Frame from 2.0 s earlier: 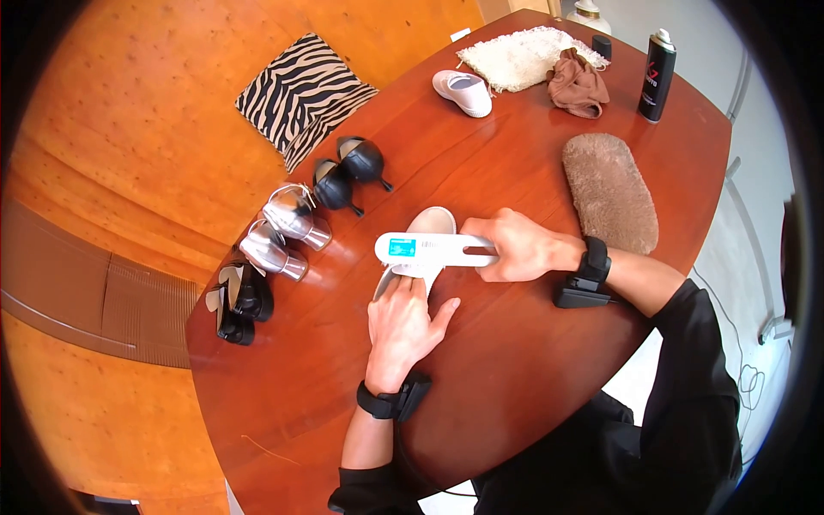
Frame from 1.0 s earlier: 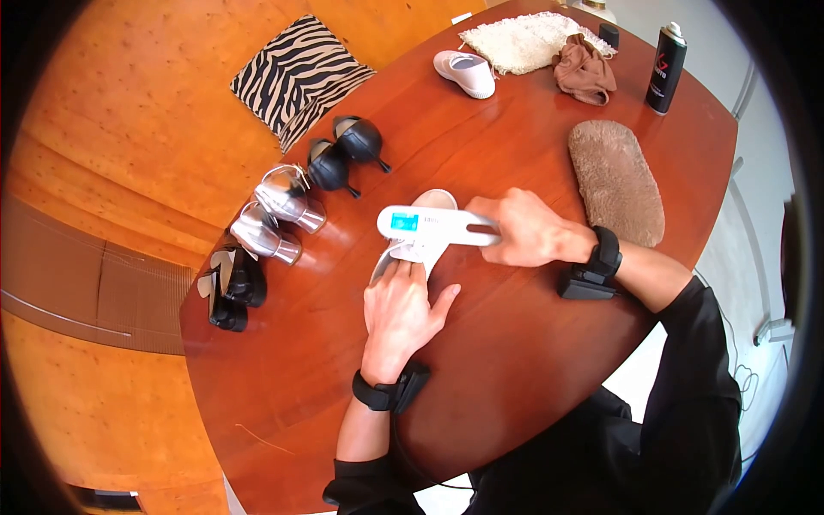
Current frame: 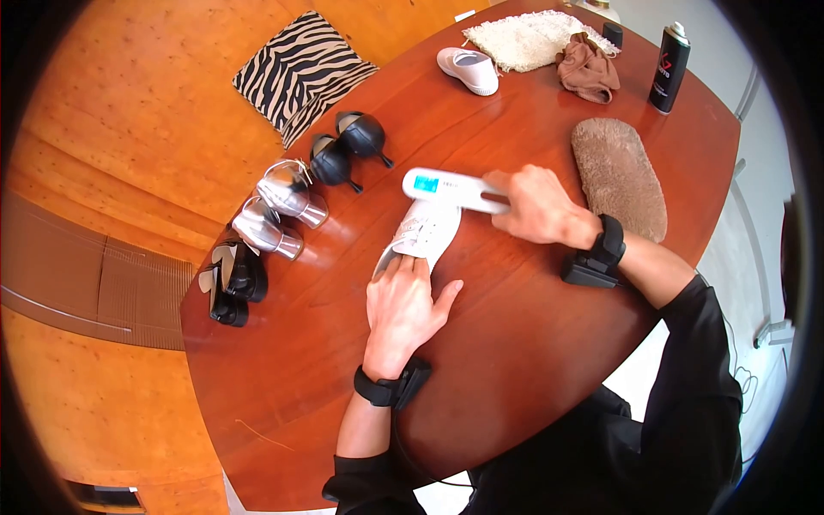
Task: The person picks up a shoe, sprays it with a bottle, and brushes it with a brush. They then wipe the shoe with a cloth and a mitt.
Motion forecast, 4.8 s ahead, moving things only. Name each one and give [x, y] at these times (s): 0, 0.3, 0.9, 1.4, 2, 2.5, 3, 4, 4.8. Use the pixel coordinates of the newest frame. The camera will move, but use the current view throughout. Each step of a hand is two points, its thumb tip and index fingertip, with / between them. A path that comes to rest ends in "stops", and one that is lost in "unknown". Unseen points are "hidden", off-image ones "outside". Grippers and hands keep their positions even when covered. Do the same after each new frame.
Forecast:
white lace-up sneaker: [418, 238] [418, 237] [419, 238] [419, 239] [420, 237] [421, 238] [420, 237] [419, 237] [439, 293]
white shoe brush with blue bristles: [457, 191] [457, 191] [474, 167] [515, 116] [516, 124] stops
brown cloth: [587, 70] [587, 70] [587, 70] [587, 70] [587, 70] [584, 69] [578, 78] [450, 199] [444, 255]
left hand: [453, 284]/[424, 266] [452, 284]/[424, 263] [454, 284]/[423, 268] [451, 285]/[421, 273] [452, 284]/[422, 272] [453, 283]/[423, 267] [449, 280]/[421, 266] [452, 285]/[424, 256] [461, 314]/[451, 296]
right hand: [504, 214]/[493, 189] [504, 213]/[494, 192] [510, 194]/[508, 176] [529, 142]/[525, 146] [536, 129]/[539, 135] [574, 58]/[582, 50] [578, 82]/[570, 67] [456, 208]/[438, 177] [455, 263]/[412, 229]

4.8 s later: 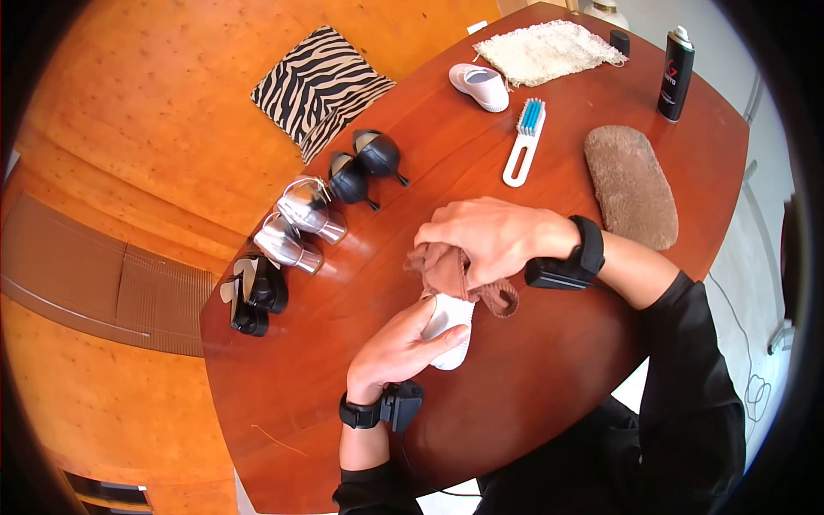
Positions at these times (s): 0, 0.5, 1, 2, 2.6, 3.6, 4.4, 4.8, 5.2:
white lace-up sneaker: [449, 309] [440, 276] [428, 274] [431, 259] [440, 271] [440, 268] [439, 280] [441, 287] [437, 261]
brown cloth: [453, 274] [456, 222] [435, 283] [435, 271] [448, 232] [446, 215] [442, 255] [440, 258] [469, 335]
left hand: [469, 329]/[462, 312] [443, 302]/[442, 307] [388, 280]/[439, 290] [476, 323]/[461, 289] [479, 331]/[459, 294] [481, 321]/[460, 303] [481, 329]/[461, 300] [465, 318]/[453, 298] [405, 289]/[430, 309]
right hand: [465, 281]/[424, 248] [466, 229]/[452, 202] [448, 309]/[425, 287] [460, 293]/[446, 268] [460, 221]/[441, 191] [451, 213]/[442, 183] [456, 262]/[436, 236] [459, 263]/[438, 236] [481, 340]/[454, 331]

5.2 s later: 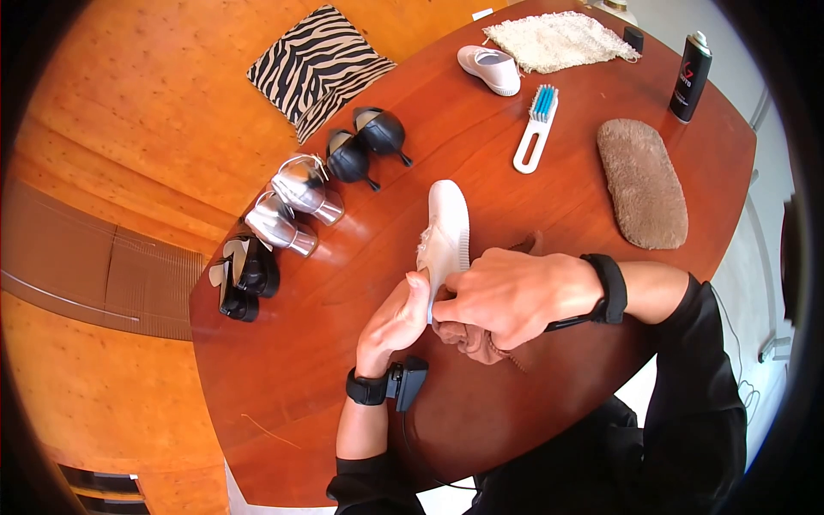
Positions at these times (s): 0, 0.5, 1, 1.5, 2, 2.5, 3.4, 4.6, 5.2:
white lace-up sneaker: [445, 247] [452, 261] [456, 257] [451, 272] [461, 263] [457, 264] [456, 267] [418, 272] [421, 255]
brown cloth: [479, 328] [464, 217] [495, 238] [457, 262] [489, 233] [449, 290] [484, 248] [458, 259] [478, 307]
left hand: [412, 276]/[434, 298] [456, 282]/[454, 290] [499, 334]/[448, 312] [506, 316]/[465, 276] [507, 324]/[477, 289] [535, 334]/[499, 282] [510, 323]/[467, 287] [367, 252]/[424, 245] [370, 255]/[420, 240]
right hand: [491, 334]/[463, 323] [465, 208]/[458, 191] [473, 216]/[467, 207] [462, 270]/[440, 256] [465, 216]/[464, 203] [462, 309]/[434, 294] [464, 233]/[453, 222] [441, 259]/[430, 238] [439, 358]/[440, 338]

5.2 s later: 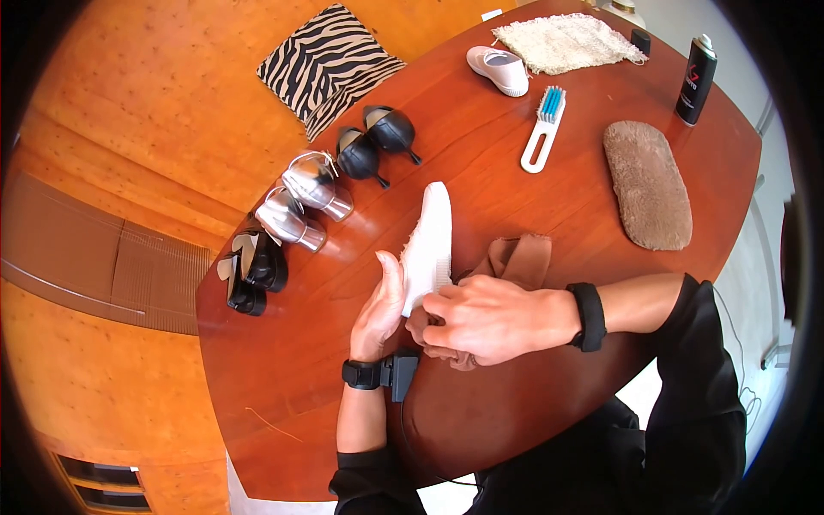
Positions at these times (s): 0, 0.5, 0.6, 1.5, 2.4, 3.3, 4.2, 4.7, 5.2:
white lace-up sneaker: [429, 251] [447, 260] [449, 257] [449, 258] [454, 249] [424, 244] [399, 262] [408, 270] [400, 283]
brown cloth: [484, 303] [472, 223] [475, 222] [474, 232] [488, 221] [449, 274] [420, 226] [435, 244] [448, 280]
left hand: [380, 249]/[428, 237] [441, 258]/[450, 288] [478, 278]/[454, 285] [486, 300]/[462, 284] [503, 301]/[462, 280] [429, 273]/[446, 299] [469, 327]/[446, 281] [468, 321]/[435, 264] [418, 281]/[415, 292]
right hand: [444, 352]/[446, 333] [462, 215]/[456, 199] [462, 217]/[459, 203] [470, 224]/[454, 207] [480, 208]/[461, 184] [448, 299]/[435, 276] [435, 231]/[394, 199] [444, 244]/[416, 222] [443, 276]/[422, 250]

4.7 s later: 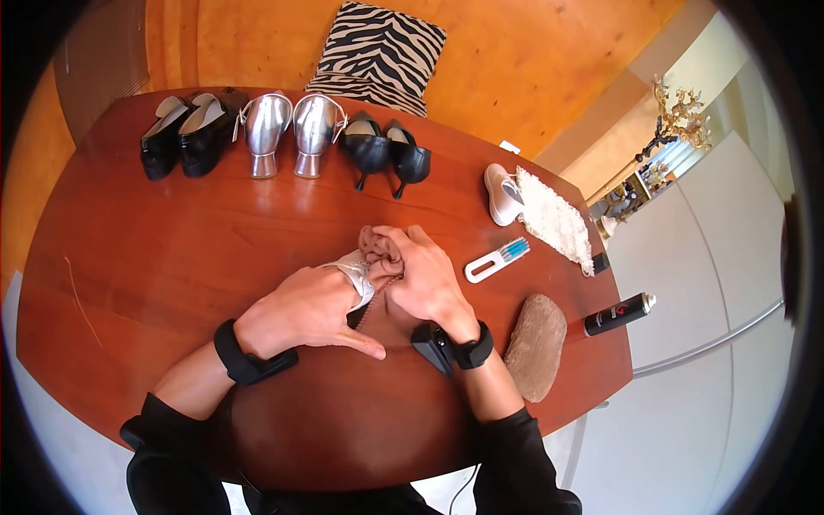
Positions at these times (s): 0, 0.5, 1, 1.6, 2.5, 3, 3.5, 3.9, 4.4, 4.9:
white lace-up sneaker: [354, 274] [346, 280] [348, 272] [328, 258] [365, 276] [358, 277] [370, 280] stops
brown cloth: [384, 272] [373, 307] [378, 292] [365, 288] [413, 297] [429, 299] [438, 303] [417, 309] [443, 304] [414, 311]
left hand: [379, 353]/[376, 288] [372, 293]/[346, 297] [358, 223]/[370, 248] [371, 238]/[378, 256] [376, 301]/[371, 280] [384, 303]/[382, 296] [384, 308]/[369, 280] [389, 304]/[390, 295] [376, 306]/[370, 285] [389, 300]/[387, 298]
right hand: [390, 278]/[385, 244] [371, 301]/[372, 268] [383, 292]/[379, 258] [369, 288]/[370, 233] [376, 312]/[370, 287] [403, 283]/[411, 267] [366, 304]/[367, 285] [426, 267]/[435, 258] [361, 304]/[366, 285] [420, 268]/[428, 256]

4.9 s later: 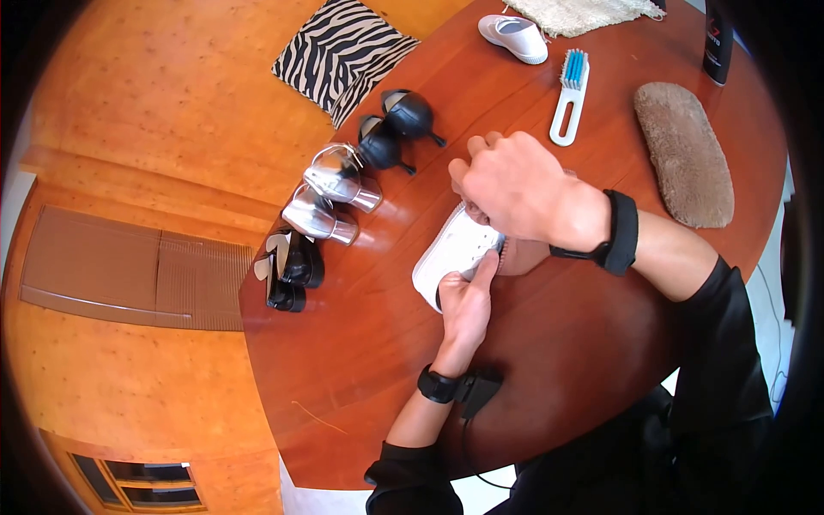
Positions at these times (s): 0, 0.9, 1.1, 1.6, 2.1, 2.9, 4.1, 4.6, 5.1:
white lace-up sneaker: [458, 247] [462, 242] [452, 251] [450, 248] [450, 251] [457, 237] [440, 238] stops
brown cloth: [515, 242] [518, 226] [512, 237] [512, 243] [512, 237] [520, 227] [498, 233] stops
left hand: [490, 249]/[493, 244] [477, 242]/[488, 240] [474, 242]/[484, 237] [471, 240]/[486, 240] [468, 240]/[486, 241] [454, 237]/[475, 239] [440, 237]/[457, 225] [437, 234]/[460, 230] [436, 234]/[462, 231]
right hand: [484, 201]/[480, 185] [494, 182]/[492, 168] [472, 220]/[467, 198] [482, 222]/[471, 206] [472, 221]/[461, 199] [506, 177]/[506, 167] [480, 230]/[474, 198] [480, 202]/[479, 173] [472, 214]/[468, 196]

